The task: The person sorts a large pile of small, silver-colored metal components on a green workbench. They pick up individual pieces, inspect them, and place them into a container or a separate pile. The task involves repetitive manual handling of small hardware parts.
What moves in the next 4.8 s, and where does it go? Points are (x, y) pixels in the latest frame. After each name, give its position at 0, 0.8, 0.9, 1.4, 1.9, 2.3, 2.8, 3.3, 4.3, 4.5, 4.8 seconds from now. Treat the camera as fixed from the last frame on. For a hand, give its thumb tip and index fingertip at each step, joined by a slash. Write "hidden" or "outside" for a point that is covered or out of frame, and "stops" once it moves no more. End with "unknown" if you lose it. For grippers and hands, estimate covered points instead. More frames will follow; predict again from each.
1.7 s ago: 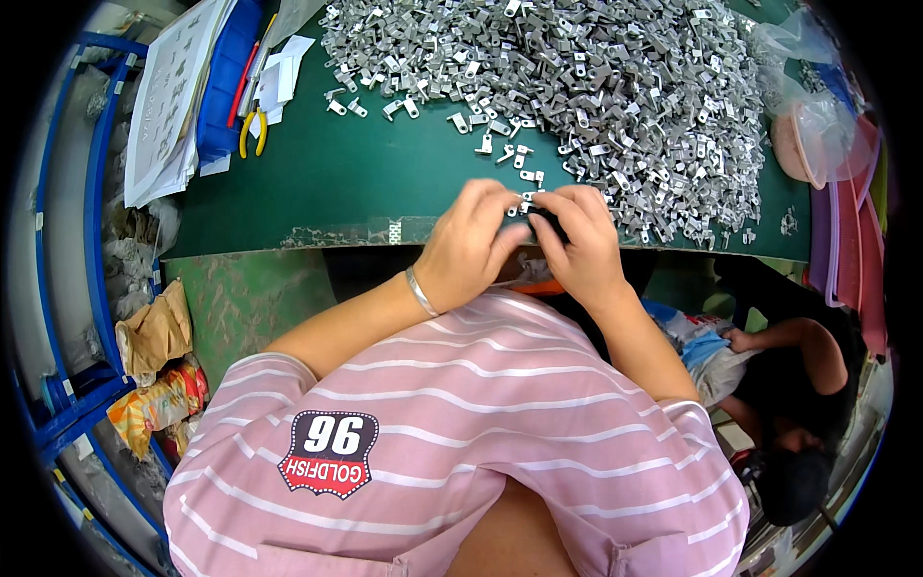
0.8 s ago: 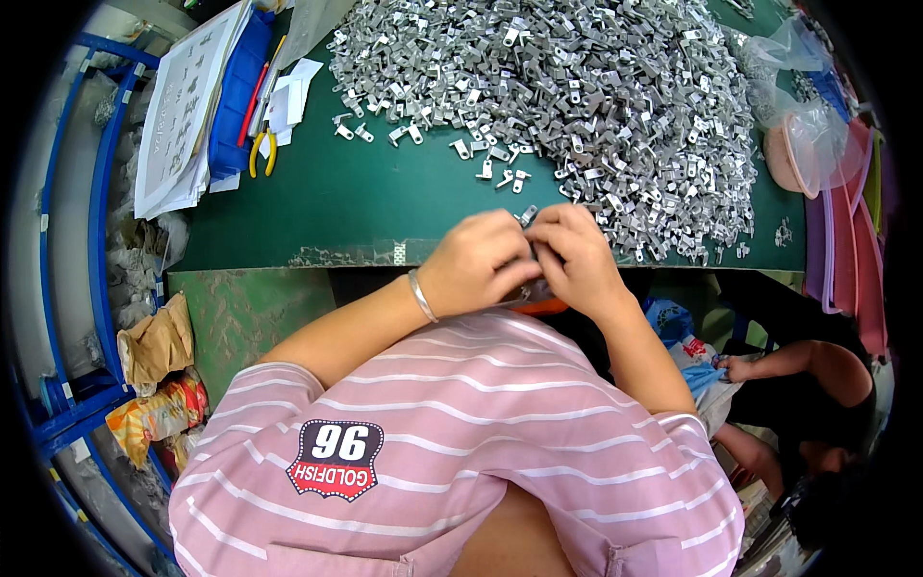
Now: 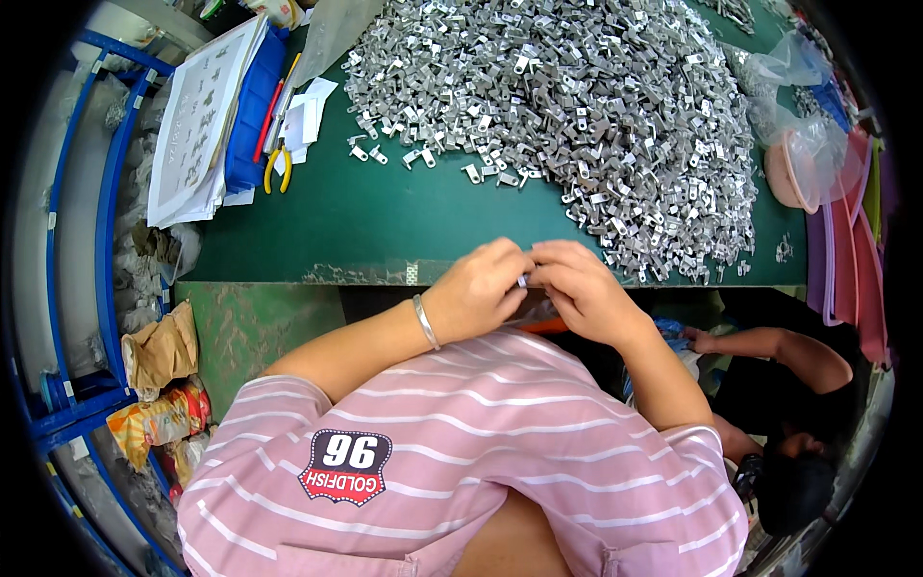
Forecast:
left hand: (516, 285)/(525, 268) (476, 181)/(463, 132) (482, 206)/(473, 154) (405, 175)/(388, 134) (480, 235)/(493, 201) (501, 255)/(502, 238) (525, 275)/(525, 256) (510, 260)/(516, 258) (493, 278)/(495, 269) (516, 283)/(519, 274) (516, 269)/(518, 249)
right hand: (552, 286)/(533, 277) (488, 183)/(473, 133) (496, 200)/(481, 150) (550, 254)/(539, 220) (535, 256)/(536, 235) (535, 252)/(537, 240) (561, 264)/(562, 252) (552, 277)/(544, 267) (545, 286)/(539, 274) (545, 291)/(542, 279) (554, 254)/(545, 234)

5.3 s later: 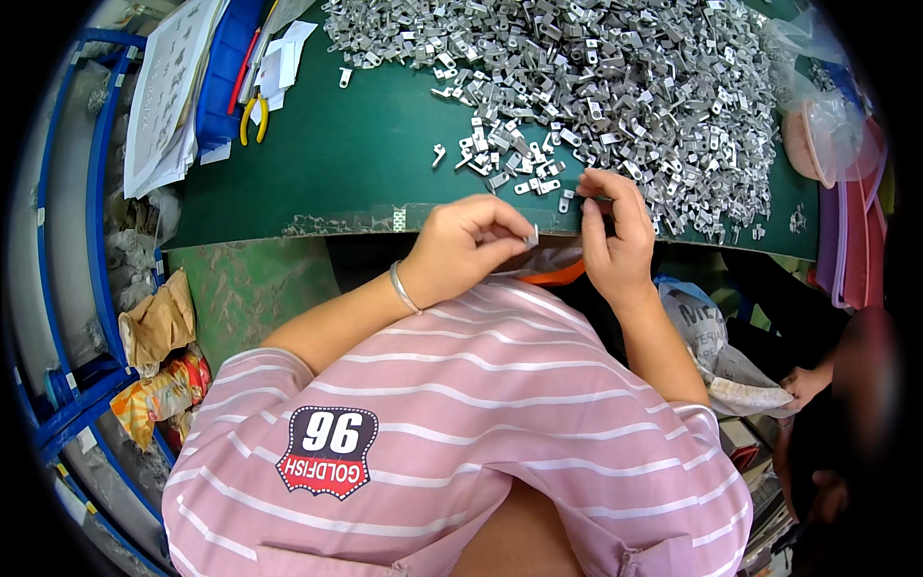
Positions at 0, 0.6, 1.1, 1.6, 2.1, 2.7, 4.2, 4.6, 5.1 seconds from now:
small silver metal bracket: hidden (550, 189) (550, 189) (510, 205) (526, 214) hidden hidden hidden hidden
left hand: (521, 249)/(524, 229) (524, 214)/(532, 196) (524, 212)/(529, 199) (494, 209)/(503, 196) (508, 221)/(524, 207) (506, 192)/(522, 172) (533, 190)/(536, 182) (516, 198)/(519, 193) (510, 229)/(516, 192)
right hand: (583, 204)/(583, 173) (584, 195)/(584, 183) (571, 209)/(580, 185) (557, 200)/(554, 185) (559, 206)/(552, 187) (548, 200)/(536, 173) (572, 180)/(562, 160) (560, 183)/(562, 173) (560, 186)/(549, 176)

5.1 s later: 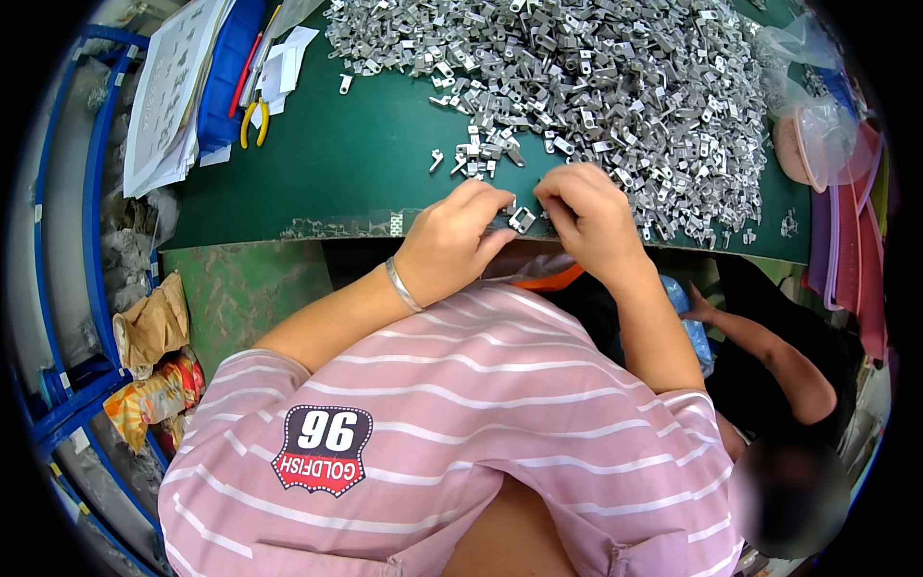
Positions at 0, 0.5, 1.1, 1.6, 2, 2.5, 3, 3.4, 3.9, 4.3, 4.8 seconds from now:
handful of silver metal brackets: (522, 219) (533, 243) hidden hidden hidden hidden hidden hidden hidden hidden hidden
left hand: (504, 235)/(510, 199) (517, 255)/(535, 229) (474, 200)/(483, 168) (465, 199)/(471, 180) (491, 217)/(496, 200) (518, 252)/(519, 228) (503, 233)/(503, 224) (507, 194)/(512, 179) (484, 182)/(481, 173) (507, 224)/(518, 197) (533, 200)/(536, 189)
right hand: (553, 194)/(543, 183) (547, 246)/(537, 222) (528, 192)/(505, 159) (507, 203)/(488, 184) (536, 196)/(538, 179) (561, 231)/(562, 217) (556, 232)/(558, 223) (537, 211)/(534, 193) (527, 221)/(530, 210) (552, 205)/(542, 180) (575, 200)/(572, 171)

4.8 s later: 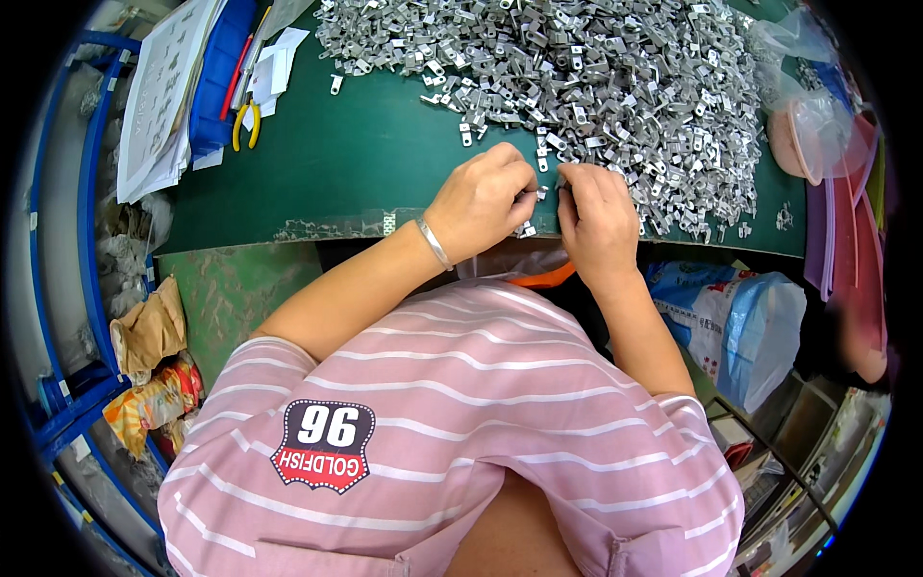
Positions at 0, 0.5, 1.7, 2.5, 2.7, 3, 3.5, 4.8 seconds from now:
small silver metal bracket: hidden hidden hidden hidden (531, 216) (553, 223) hidden hidden
left hand: (526, 196)/(529, 186) (503, 242)/(517, 215) (499, 219)/(497, 194) (514, 220)/(523, 198) (512, 218)/(517, 206) (514, 224)/(526, 204) (509, 239)/(523, 232) (513, 280)/(526, 271)
right hand: (569, 196)/(565, 167) (538, 247)/(531, 229) (572, 212)/(572, 195) (552, 243)/(552, 227) (539, 231)/(540, 215) (565, 224)/(552, 211) (540, 202)/(536, 189) (563, 210)/(554, 190)

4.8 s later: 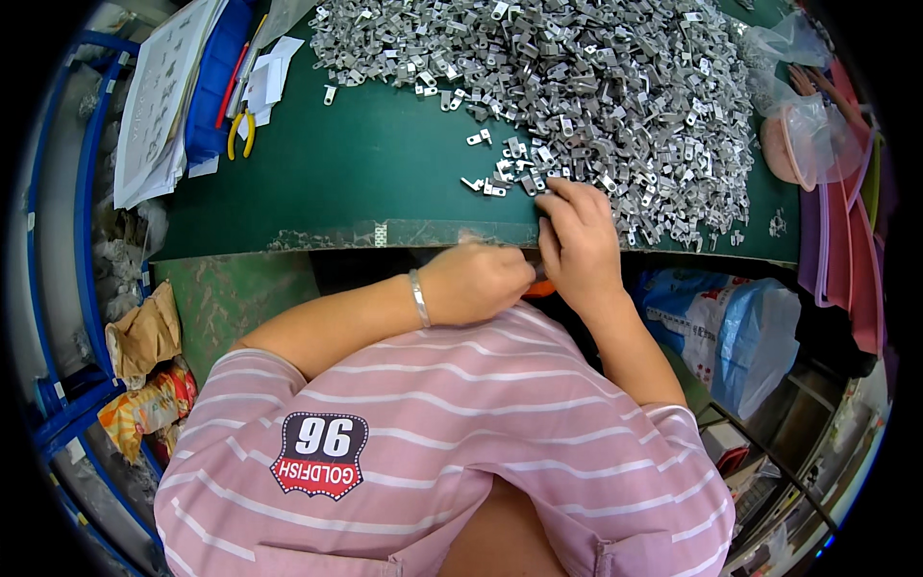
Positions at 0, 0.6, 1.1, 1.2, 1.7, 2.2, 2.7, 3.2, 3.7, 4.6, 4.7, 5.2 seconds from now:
small silver metal bracket: hidden (524, 232) (509, 259) hidden hidden hidden hidden hidden hidden hidden hidden hidden
small silver metal bracket: hidden hidden hidden hidden hidden hidden (530, 192) (530, 192) (513, 210) hidden hidden hidden
left hand: (504, 291)/(517, 282) (448, 251)/(450, 235) (481, 235)/(483, 227) (472, 236)/(475, 228) (450, 256)/(458, 242) (473, 208)/(471, 193) (496, 273)/(495, 262) (499, 266)/(501, 253) (495, 213)/(496, 199) (469, 162)/(474, 147) (477, 145)/(485, 130) (448, 170)/(463, 146)
right hand: (554, 221)/(545, 201) (540, 229)/(542, 215) (519, 265)/(514, 249) (511, 280)/(506, 264) (496, 214)/(482, 188) (531, 208)/(530, 177) (535, 269)/(527, 258) (526, 257)/(522, 244) (522, 212)/(517, 203) (504, 160)/(507, 144) (505, 161)/(503, 140) (511, 161)/(491, 143)

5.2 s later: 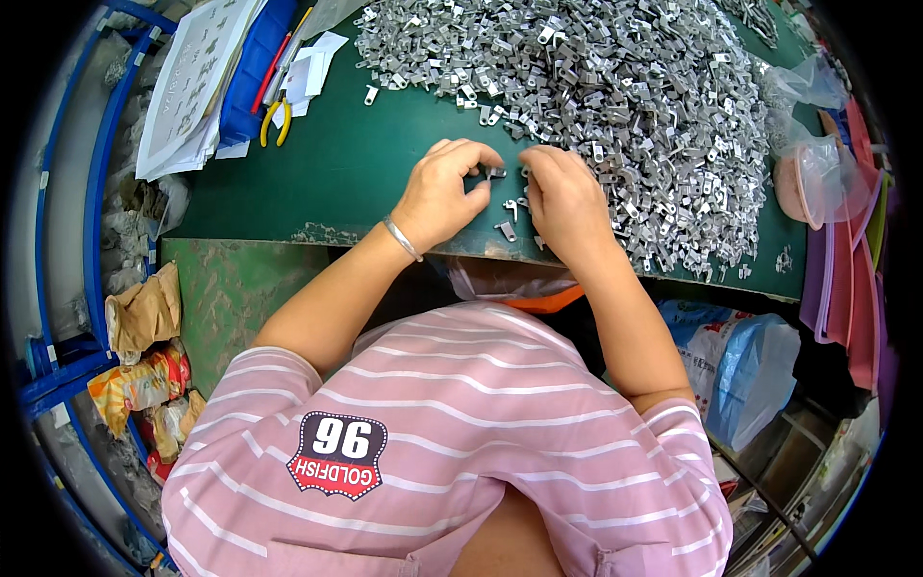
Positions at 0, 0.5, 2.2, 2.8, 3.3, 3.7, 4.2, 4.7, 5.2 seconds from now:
handful of silver metal brackets: (509, 219) (514, 240) hidden hidden hidden hidden hidden hidden hidden
left hand: (479, 183)/(496, 161) (505, 250)/(513, 221) (520, 207)/(530, 162) (501, 254)/(506, 239) (515, 281)/(517, 270) (525, 265)/(531, 251) (514, 268)/(525, 261) (521, 249)/(532, 239) (532, 239)/(545, 214)
right hand: (540, 181)/(524, 161) (524, 254)/(522, 225) (531, 231)/(537, 185) (552, 264)/(556, 248) (565, 283)/(565, 273) (570, 237)/(578, 215) (559, 282)/(558, 269) (542, 256)/(542, 239) (562, 240)/(559, 214)

